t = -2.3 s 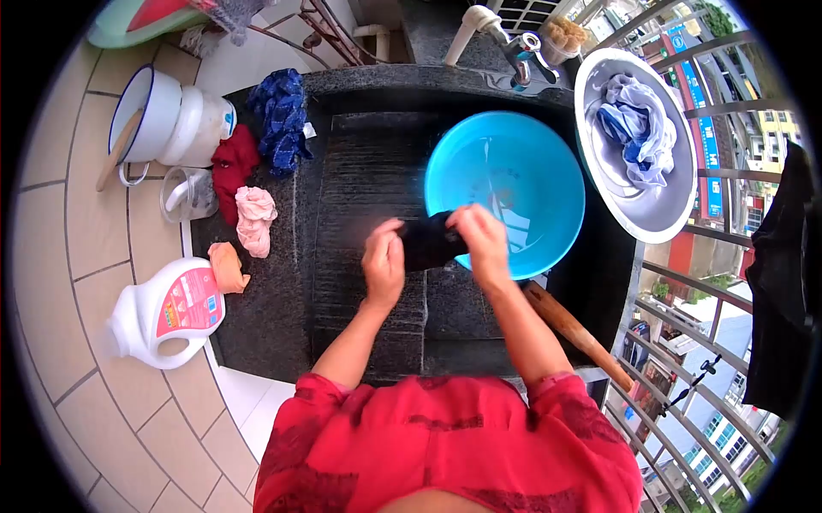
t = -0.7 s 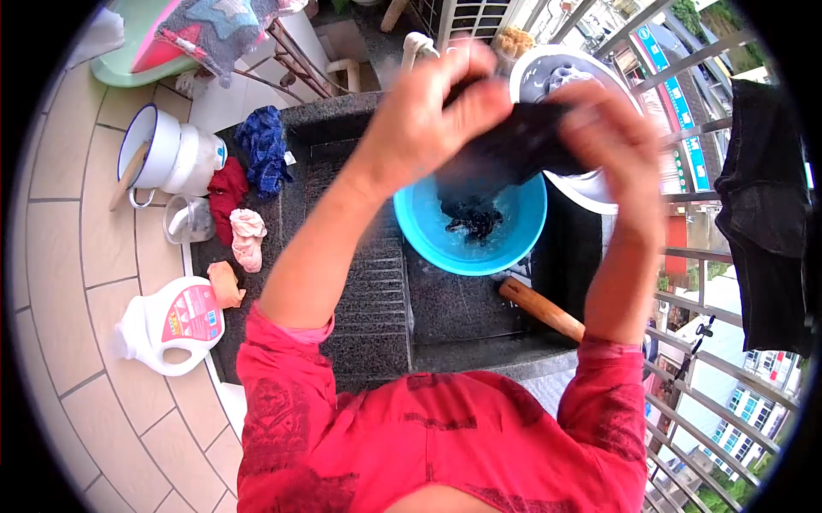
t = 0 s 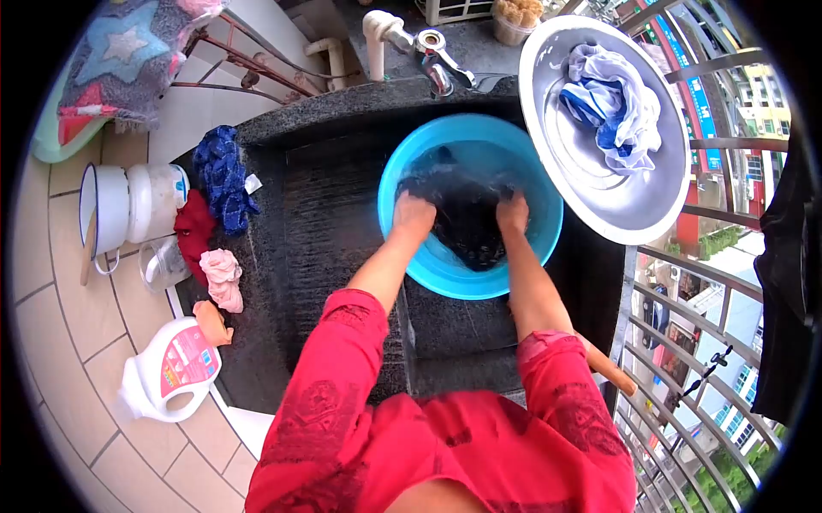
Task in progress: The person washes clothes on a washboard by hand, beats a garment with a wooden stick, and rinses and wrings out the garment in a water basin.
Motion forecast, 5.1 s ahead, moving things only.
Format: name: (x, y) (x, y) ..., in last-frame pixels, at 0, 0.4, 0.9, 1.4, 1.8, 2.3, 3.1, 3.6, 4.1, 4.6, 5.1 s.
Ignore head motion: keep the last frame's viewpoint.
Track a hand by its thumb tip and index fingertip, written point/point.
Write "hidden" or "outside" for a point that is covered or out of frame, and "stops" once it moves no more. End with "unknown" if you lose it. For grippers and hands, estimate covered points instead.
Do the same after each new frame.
black garment: (465, 215) (462, 232) (450, 254) (619, 307) (478, 262) (461, 210) (448, 298) (348, 329) (359, 302) (345, 275) (356, 256)
left hand: (426, 221)/(426, 215) (438, 235)/(437, 224) (391, 308)/(390, 287) (328, 191)/(293, 121) (426, 245)/(406, 224) (488, 344)/(497, 324) (439, 245)/(466, 221) (321, 359)/(337, 326) (359, 331)/(346, 302) (363, 288)/(337, 275) (359, 275)/(336, 269)
right hand: (493, 198)/(502, 184) (474, 222)/(473, 203) (514, 219)/(507, 223) unknown

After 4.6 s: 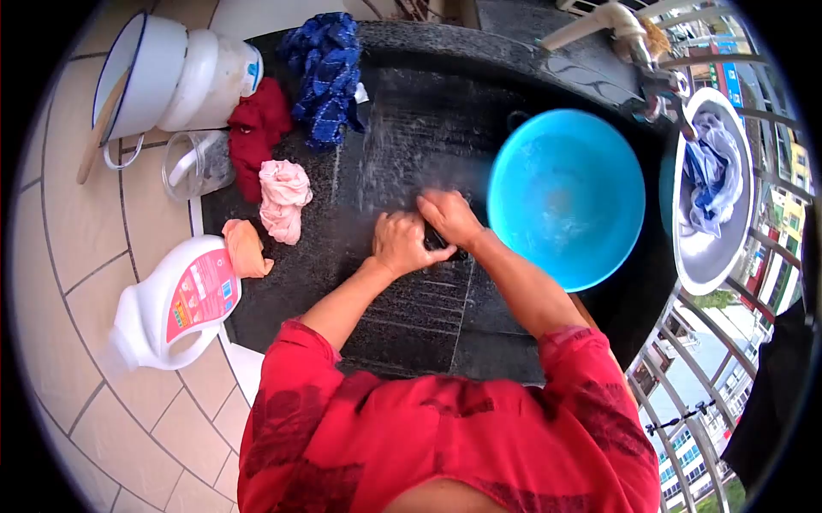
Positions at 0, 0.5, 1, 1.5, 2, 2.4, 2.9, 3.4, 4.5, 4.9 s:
black garment: (433, 231) (454, 215) (448, 210) (445, 213) (447, 210) (429, 256) (417, 299) (417, 303) (422, 305) (424, 318)
blue plastic basin: (566, 199) (567, 203) (575, 243) (572, 227) (568, 200) stops
chrome faucet handle: (681, 97) (681, 97) (681, 97) (681, 97) (681, 97) (672, 83) stops
left hand: (450, 250)/(421, 227) (454, 236)/(422, 221) (452, 235)/(419, 212) (452, 239)/(420, 217) (452, 239)/(419, 216) (421, 284)/(408, 252) (415, 324)/(410, 303) (411, 313)/(410, 299) (420, 288)/(419, 279) (420, 314)/(419, 300)
right hand: (420, 199)/(426, 206) (487, 256)/(500, 223) (629, 278)/(633, 256) (619, 278)/(625, 260) (592, 187)/(616, 153) (700, 103)/(684, 90) (416, 325)/(425, 315) (422, 324)/(425, 315) (430, 287)/(432, 288) (433, 307)/(435, 309)

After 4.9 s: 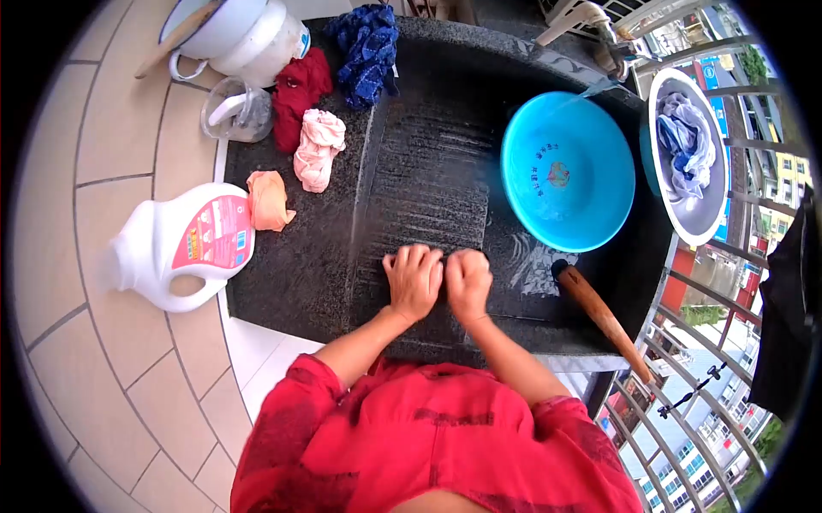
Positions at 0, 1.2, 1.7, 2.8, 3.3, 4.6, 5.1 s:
black garment: (443, 269) (445, 241) (451, 205) (453, 238) (457, 233) hidden outside
left hand: (440, 264)/(438, 252) (440, 261)/(443, 233) (464, 213)/(445, 194) (462, 256)/(447, 226) (458, 221)/(444, 214) unknown
right hand: (452, 256)/(455, 260) (448, 256)/(453, 259) (448, 185)/(454, 182) (458, 219)/(464, 225) (465, 183)/(464, 190) unknown

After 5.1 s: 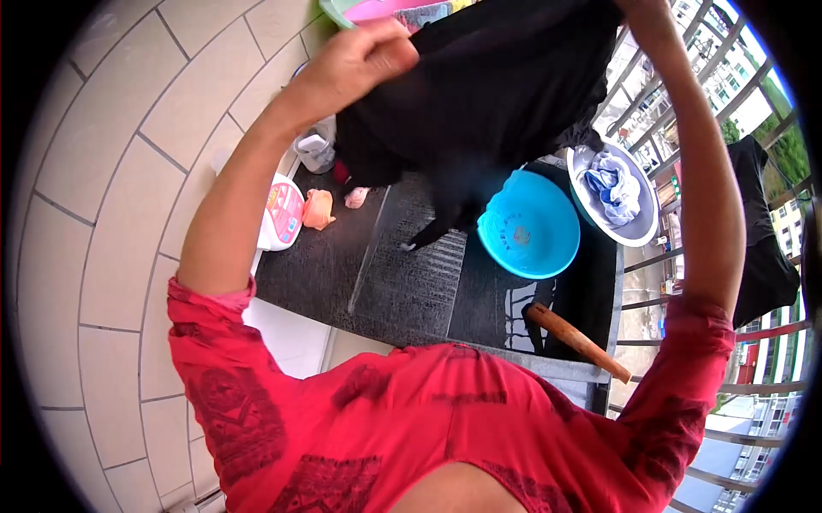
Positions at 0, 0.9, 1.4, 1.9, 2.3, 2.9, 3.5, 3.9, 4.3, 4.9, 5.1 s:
black garment: (475, 103) (482, 128) (497, 174) (505, 203) (510, 220) (497, 225) (585, 116) (541, 184) (500, 231) (504, 220) (506, 237)
left hand: (404, 41)/(400, 28) (413, 20)/(412, 11) unknown
right hand: outside (685, 59)/(680, 49) unknown

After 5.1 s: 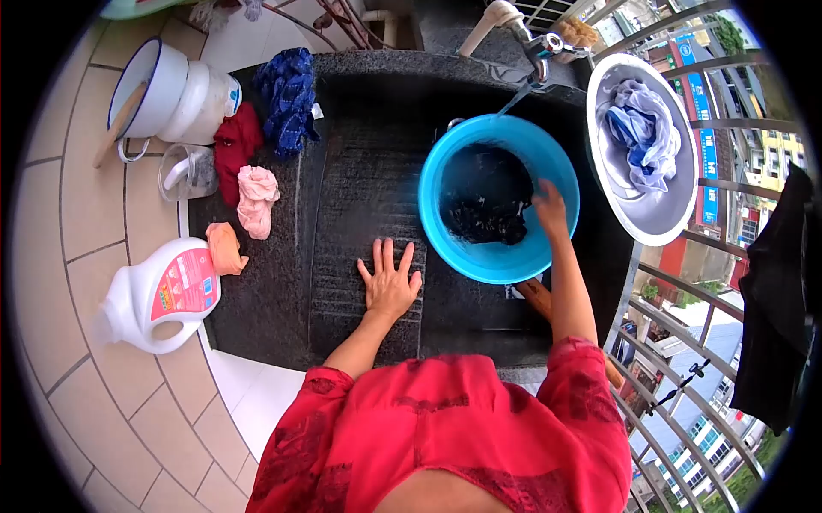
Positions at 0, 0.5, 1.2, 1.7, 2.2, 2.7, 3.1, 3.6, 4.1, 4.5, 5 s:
black garment: (485, 195) (472, 192) (485, 208) (492, 211) (484, 190) (469, 219) (421, 233) (363, 222) (373, 272) (366, 247) (374, 268)
blue plastic basin: (498, 199) (498, 199) (498, 199) (498, 199) (498, 199) (498, 199) (498, 199) (502, 185) (500, 178) stops
left hand: (415, 275)/(409, 245) (415, 274)/(409, 244) (415, 274)/(409, 244) (415, 273)/(409, 243) (414, 272)/(408, 242) (414, 272)/(407, 244) (377, 188)/(410, 182) (371, 231)/(331, 209) (381, 298)/(356, 257) (385, 268)/(361, 229) (387, 285)/(369, 249)
right hand: (533, 199)/(545, 174) (502, 178)/(496, 172) (519, 216)/(516, 200) (456, 207)/(457, 190) (454, 215)/(482, 184) (490, 237)/(482, 209) (480, 264)/(476, 209) (479, 258)/(460, 232) (374, 274)/(384, 267) (370, 237)/(382, 241) (381, 256)/(386, 255)

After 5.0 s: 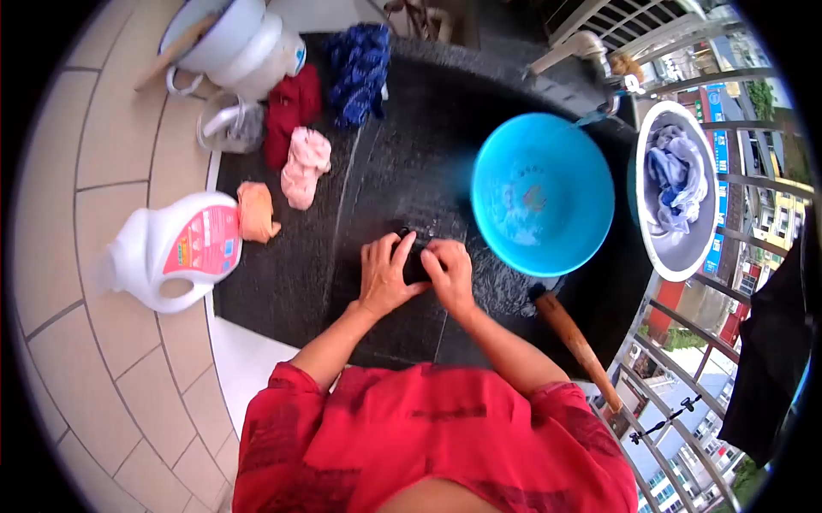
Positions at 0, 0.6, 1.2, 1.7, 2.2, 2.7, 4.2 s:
black garment: (416, 259) (407, 261) (414, 243) (425, 241) (424, 248) (417, 278) (411, 320)
left hand: (425, 279)/(416, 239) (412, 249)/(409, 242) (409, 223)/(406, 222) (415, 217)/(410, 215) (414, 223)/(410, 221) (424, 297)/(420, 271) (314, 325)/(316, 322)
right hand: (426, 248)/(429, 248) (409, 248)/(414, 249) (412, 214)/(417, 217) (417, 215)/(423, 216) (418, 220)/(424, 220) (418, 293)/(427, 293) (504, 281)/(497, 274)

